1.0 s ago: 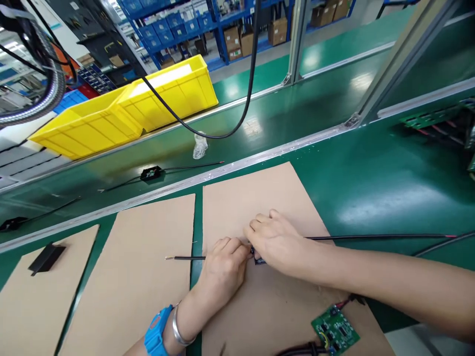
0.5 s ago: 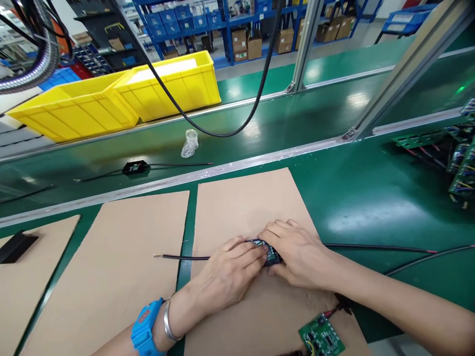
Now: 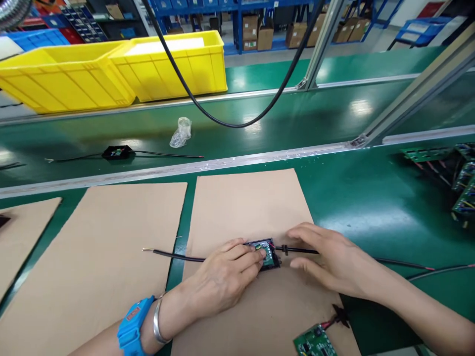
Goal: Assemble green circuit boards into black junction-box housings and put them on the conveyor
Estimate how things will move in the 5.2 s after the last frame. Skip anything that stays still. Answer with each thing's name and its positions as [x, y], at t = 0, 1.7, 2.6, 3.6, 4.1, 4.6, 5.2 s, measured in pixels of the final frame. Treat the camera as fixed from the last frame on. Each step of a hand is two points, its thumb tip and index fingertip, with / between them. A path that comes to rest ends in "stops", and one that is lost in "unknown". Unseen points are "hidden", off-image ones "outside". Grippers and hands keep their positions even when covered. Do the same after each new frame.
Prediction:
black housing with wired circuit board: [263, 254] [272, 256] [270, 261] [207, 139] stops
black junction-box housing: [3, 221] [3, 221] [3, 221] [3, 221] outside [249, 254] [255, 253]
green circuit board with cables: [315, 344] [315, 344] [315, 344] hidden hidden hidden [283, 294]
left hand: [253, 273]/[265, 266] [250, 275]/[264, 275] [251, 286]/[272, 248] [164, 169]/[159, 158] outside [244, 249]/[248, 249] [285, 309]/[280, 277]
right hand: [292, 260]/[283, 243] [280, 257]/[288, 266] [290, 251]/[278, 255] unknown

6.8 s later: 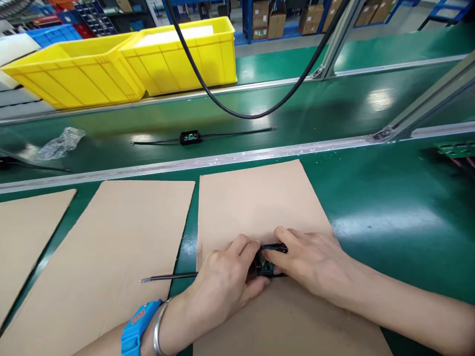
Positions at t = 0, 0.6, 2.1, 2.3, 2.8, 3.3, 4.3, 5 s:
black junction-box housing: [270, 261] [270, 263] [278, 264] [282, 263] stops
green circuit board with cables: [267, 263] [266, 262] [277, 261] [281, 262] [279, 259] stops
left hand: [260, 277]/[261, 250] [244, 266]/[250, 270] [263, 289]/[278, 276] [267, 281]/[285, 273] [267, 276]/[283, 274] [261, 276]/[279, 273] [261, 279]/[280, 276] [263, 280]/[279, 274]
right hand: [280, 259]/[278, 262] [279, 259]/[280, 266] [283, 284]/[278, 255] [287, 276]/[281, 258] [301, 276]/[290, 243] [305, 256]/[310, 271] [303, 260]/[297, 260] [311, 255]/[303, 264]

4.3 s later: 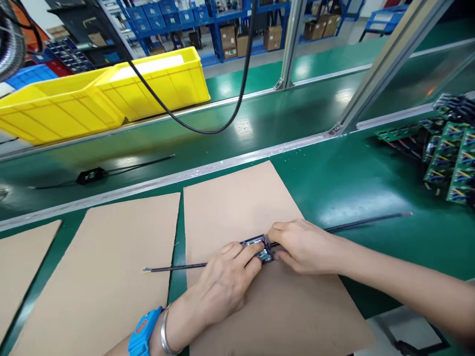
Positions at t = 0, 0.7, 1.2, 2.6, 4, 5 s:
left hand: [245, 270]/[262, 265] [247, 270]/[261, 263] [251, 270]/[262, 263] [255, 267]/[260, 248] [257, 269]/[267, 254] [251, 270]/[268, 251]
right hand: [280, 246]/[275, 248] [285, 240]/[280, 250] [282, 243]/[280, 251] [270, 264]/[256, 235] [281, 246]/[270, 246] [278, 242]/[271, 246]

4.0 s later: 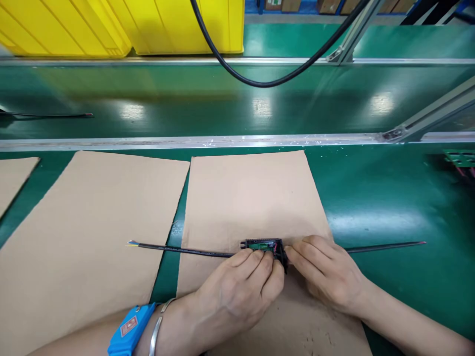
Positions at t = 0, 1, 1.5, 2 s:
black junction-box housing: [264, 250] [271, 258] [280, 272] [268, 270]
green circuit board with cables: [262, 248] [270, 254] [279, 274] [268, 271]
left hand: [269, 284]/[281, 265] [257, 278]/[282, 261] [264, 282]/[287, 258] [199, 255]/[205, 254]
right hand: [301, 261]/[285, 256] [297, 255]/[286, 256] [299, 260]/[290, 254] [338, 253]/[330, 249]

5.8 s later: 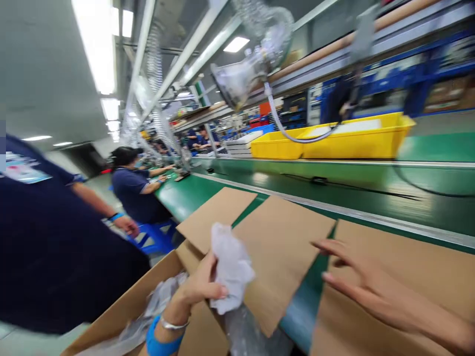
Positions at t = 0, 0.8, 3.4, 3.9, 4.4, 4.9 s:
white plastic wrapping: [230, 267] [467, 129] hidden hidden hidden hidden
black junction-box housing: hidden hidden [384, 227] [384, 227] [384, 227] [377, 212]
black junction-box housing: hidden [423, 245] [423, 245] [423, 245] [423, 245] [402, 238]
black junction-box housing: hidden [443, 222] [443, 222] [390, 206] [453, 280] [396, 267]
left hand: [230, 290]/[232, 253] [324, 218]/[321, 213] unknown
right hand: [322, 275]/[309, 240] outside [448, 257]/[440, 258] [387, 198]/[390, 194] [448, 248]/[437, 253] [414, 260]/[415, 262]

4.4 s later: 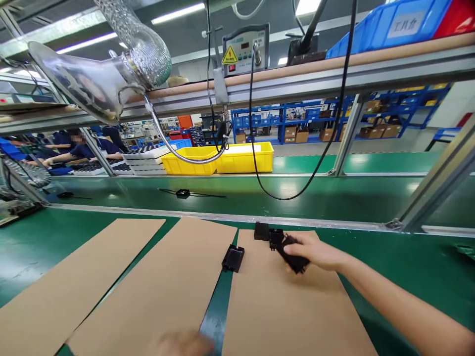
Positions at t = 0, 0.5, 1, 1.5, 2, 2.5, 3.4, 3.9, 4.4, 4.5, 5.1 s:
black junction-box housing: [262, 231] [254, 221] [251, 244] [275, 257] [282, 263] stops
black junction-box housing: [277, 238] [269, 238] [276, 293] [296, 288] stops
black junction-box housing: [295, 257] [270, 262] [286, 317] [294, 323] stops
green circuit board panel with cables: hidden hidden hidden hidden outside outside [443, 259] outside outside outside outside
left hand: [217, 280]/[220, 267] [271, 229]/[266, 219] [257, 233]/[254, 231] [279, 254]/[272, 247] outside outside outside/[421, 221] [470, 244]/outside outside outside outside
right hand: [283, 242]/[282, 246] [273, 256]/[274, 257] [283, 306]/[272, 288] [380, 290]/[377, 271] outside outside [444, 305]/[428, 261] outside [462, 313]/[422, 272] [415, 313]/[384, 277] [342, 353]/[338, 332]

